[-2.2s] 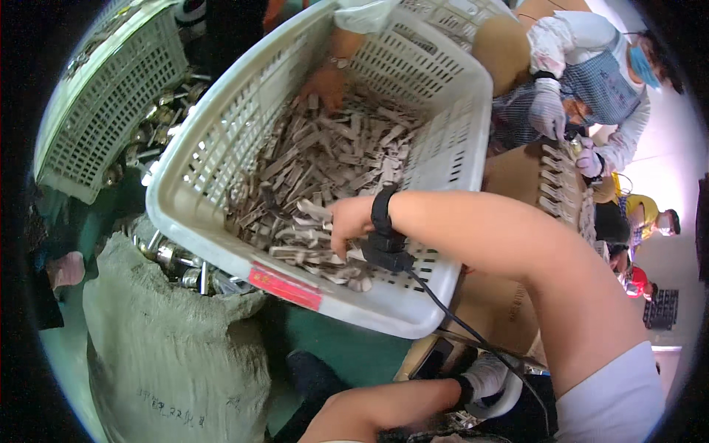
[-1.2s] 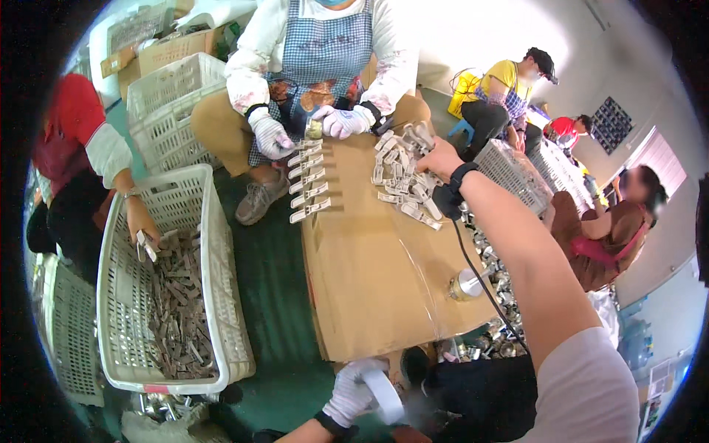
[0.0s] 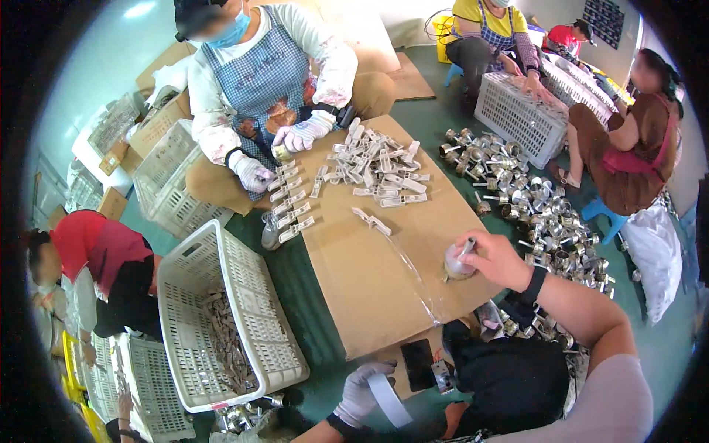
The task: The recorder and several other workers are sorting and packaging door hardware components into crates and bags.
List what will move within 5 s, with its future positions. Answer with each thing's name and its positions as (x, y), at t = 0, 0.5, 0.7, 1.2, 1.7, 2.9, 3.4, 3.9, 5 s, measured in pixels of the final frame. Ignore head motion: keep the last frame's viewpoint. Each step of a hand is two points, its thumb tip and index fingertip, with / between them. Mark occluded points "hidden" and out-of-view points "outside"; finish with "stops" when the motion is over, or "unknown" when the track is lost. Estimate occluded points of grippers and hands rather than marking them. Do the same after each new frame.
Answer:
white tape roll: (389, 400) (385, 402) hidden hidden hidden (363, 405) (360, 416) (378, 405) hidden
metal cup with stem: (460, 260) (433, 111) (417, 108) (385, 129) (386, 123) stops
metal cup with stem: hidden hidden hidden hidden hidden (524, 277) (520, 251) (430, 128) (397, 129)
metal cup with stem: hidden hidden hidden hidden hidden hidden hidden (449, 148) (423, 143)
left hand: (380, 378)/(388, 374) (374, 395)/(387, 393) (373, 411)/(384, 408) (371, 415)/(380, 413) (333, 400)/(349, 400) (318, 382)/(333, 379) (316, 401)/(332, 397) (344, 409)/(348, 408) (357, 407)/(363, 408)
right hand: (466, 264)/(463, 242) (437, 105)/(440, 99) (414, 102)/(417, 97) (384, 123)/(394, 112) (397, 147)/(393, 143) (526, 296)/(525, 298) (528, 266)/(528, 261) (439, 119)/(430, 115) (408, 136)/(403, 128)

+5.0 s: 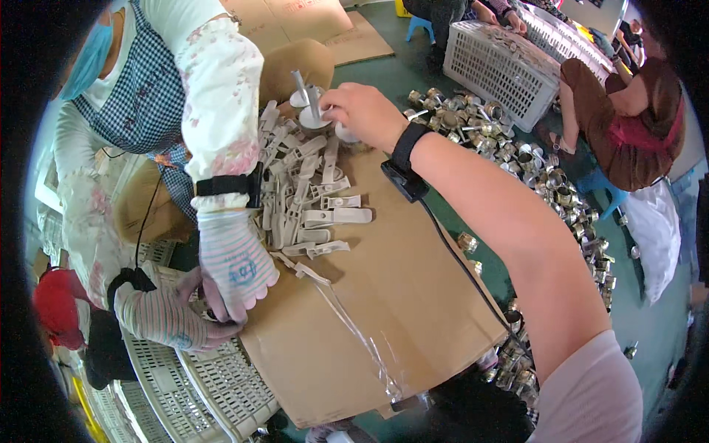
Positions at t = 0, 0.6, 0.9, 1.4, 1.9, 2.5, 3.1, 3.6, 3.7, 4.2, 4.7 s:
white tape roll: hidden hidden hidden hidden outside (356, 417) (355, 432) (356, 412) (354, 406) (350, 392) (361, 432)
metal cup with stem: (350, 133) (343, 154) stops
metal cup with stem: (466, 243) (466, 243) (466, 243) (468, 232) (397, 161) (349, 234) stops
metal cup with stem: (474, 268) (474, 268) (485, 252) (496, 234) (435, 204) (371, 277) stops
toothed metal plate with stem: hidden hidden hidden hidden (423, 395) (423, 395) (423, 395) (423, 395) (426, 382) (418, 429) outside
left hand: outside outside/(306, 434) (267, 436)/(281, 433) outside (328, 428)/(341, 421) (332, 393)/(344, 384) (346, 415)/(349, 400) (337, 390)/(346, 382) (332, 381)/(342, 374) (329, 371)/(338, 363) (351, 399)/(358, 391)
right hand: (330, 124)/(322, 114) (461, 243)/(454, 239) (471, 287)/(471, 283) (465, 241)/(471, 240) (434, 158)/(418, 158) (431, 242)/(432, 203) outside/(560, 433) (438, 379)/(440, 373) (434, 376)/(436, 367) (394, 401)/(411, 391) outside

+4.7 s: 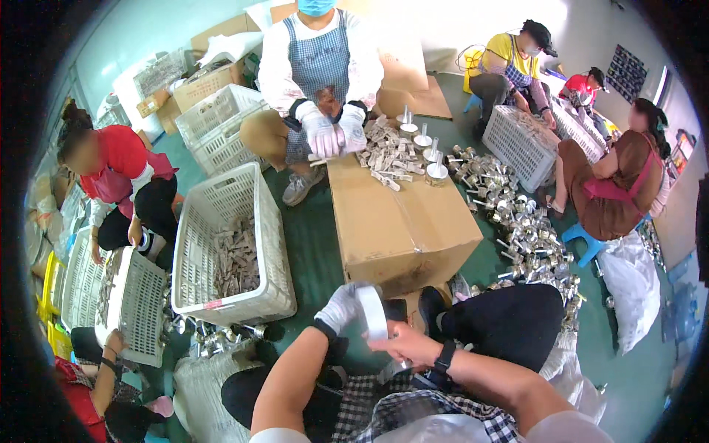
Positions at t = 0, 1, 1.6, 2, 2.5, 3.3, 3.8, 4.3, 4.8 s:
white tape roll: (372, 313) (366, 314) (370, 312) (367, 309) (366, 318) (366, 320) (367, 319) (369, 321) (380, 329)
toothed metal plate with stem: (395, 367) hidden (407, 319) (427, 210) (442, 165) (412, 182) (454, 165) (427, 203) (363, 253)
left hand: (370, 294)/(377, 290) (362, 292)/(370, 289) (361, 285)/(367, 281) (368, 292)/(367, 281) (366, 298)/(366, 289) (371, 305)/(368, 294) (375, 307)/(372, 296) (375, 307)/(374, 294) (383, 313)/(384, 301)
right hand: (371, 343)/(368, 340) (363, 338)/(369, 340) (423, 295)/(413, 284) (454, 182)/(447, 197) (428, 201)/(425, 190) (437, 210)/(426, 172) (478, 178)/(476, 167) (433, 220)/(434, 202) (386, 262)/(373, 247)

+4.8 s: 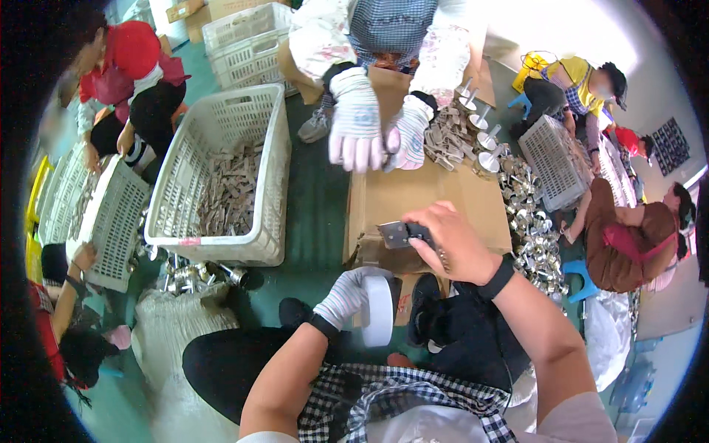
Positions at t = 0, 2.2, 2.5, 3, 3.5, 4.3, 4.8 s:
white tape roll: (377, 310) (279, 236) (244, 221) (256, 202) (234, 221) (253, 209) (297, 205)
toothed metal plate with stem: (405, 234) (458, 345) hidden hidden hidden hidden hidden
left hand: (385, 294)/(389, 280) (287, 227)/(288, 204) (243, 183)/(248, 163) (264, 182)/(262, 161) (240, 203)/(233, 182) (254, 175)/(249, 167) (295, 168)/(292, 149)
right hand: (418, 246)/(410, 224) (456, 354)/(458, 345) (422, 360)/(424, 349) (477, 315)/(483, 318) (475, 306)/(476, 307) (507, 312)/(509, 306) (507, 193)/(503, 186)

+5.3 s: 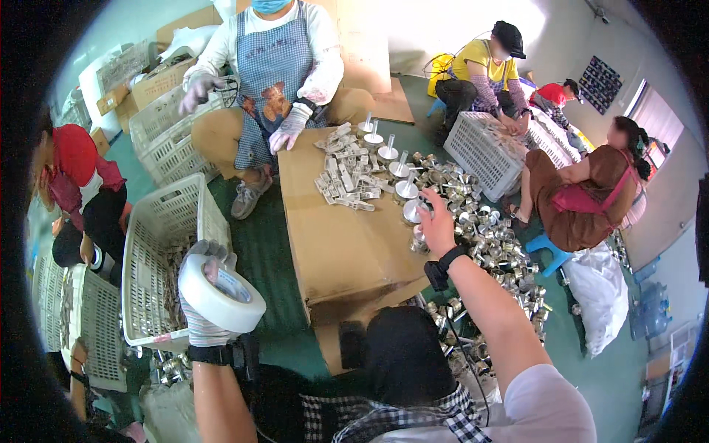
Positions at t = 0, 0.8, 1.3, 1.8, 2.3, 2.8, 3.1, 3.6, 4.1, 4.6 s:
white tape roll: (222, 292) (254, 278) (253, 279) (251, 305) (265, 238) (282, 226) (287, 227) (289, 219) (313, 310) (328, 322)
left hand: (209, 264)/(208, 248) (225, 251)/(238, 244) (228, 249)/(239, 242) (244, 275)/(248, 264) (260, 207)/(273, 201) (283, 197)/(293, 192) (287, 199)/(297, 194) (288, 199)/(297, 196) (307, 281)/(314, 274) (328, 303)/(325, 291)
right hand: (422, 211)/(427, 192) (436, 238)/(445, 210) (370, 399)/(361, 386) (346, 399)/(335, 384) (265, 282)/(270, 257) (270, 255)/(277, 247) (275, 254)/(284, 246) (282, 244)/(281, 245) (318, 323)/(309, 329) (340, 335)/(327, 341)

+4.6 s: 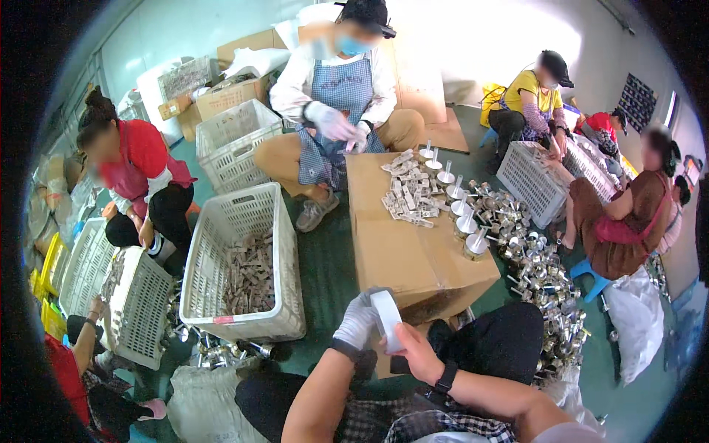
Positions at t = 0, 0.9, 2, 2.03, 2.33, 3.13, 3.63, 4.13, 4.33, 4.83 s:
white tape roll: (388, 321) (391, 332) (393, 330) (393, 331) (386, 334) (383, 334) (377, 337) (382, 336) stops
left hand: (388, 306)/(386, 296) (390, 314)/(390, 306) (383, 307)/(392, 305) (384, 306)/(393, 304) (381, 308)/(390, 309) (391, 321)/(391, 311) (378, 314)/(386, 318) (386, 320)/(390, 313) (395, 325)/(398, 315) (390, 313)/(396, 308)
right hand: (400, 329)/(385, 336) (404, 338)/(389, 342) (404, 338)/(390, 343) (405, 338)/(391, 343) (392, 349)/(382, 348) (390, 348)/(381, 347) (386, 349)/(382, 346) (463, 291)/(459, 279) (464, 296)/(465, 283) (449, 304)/(447, 290)

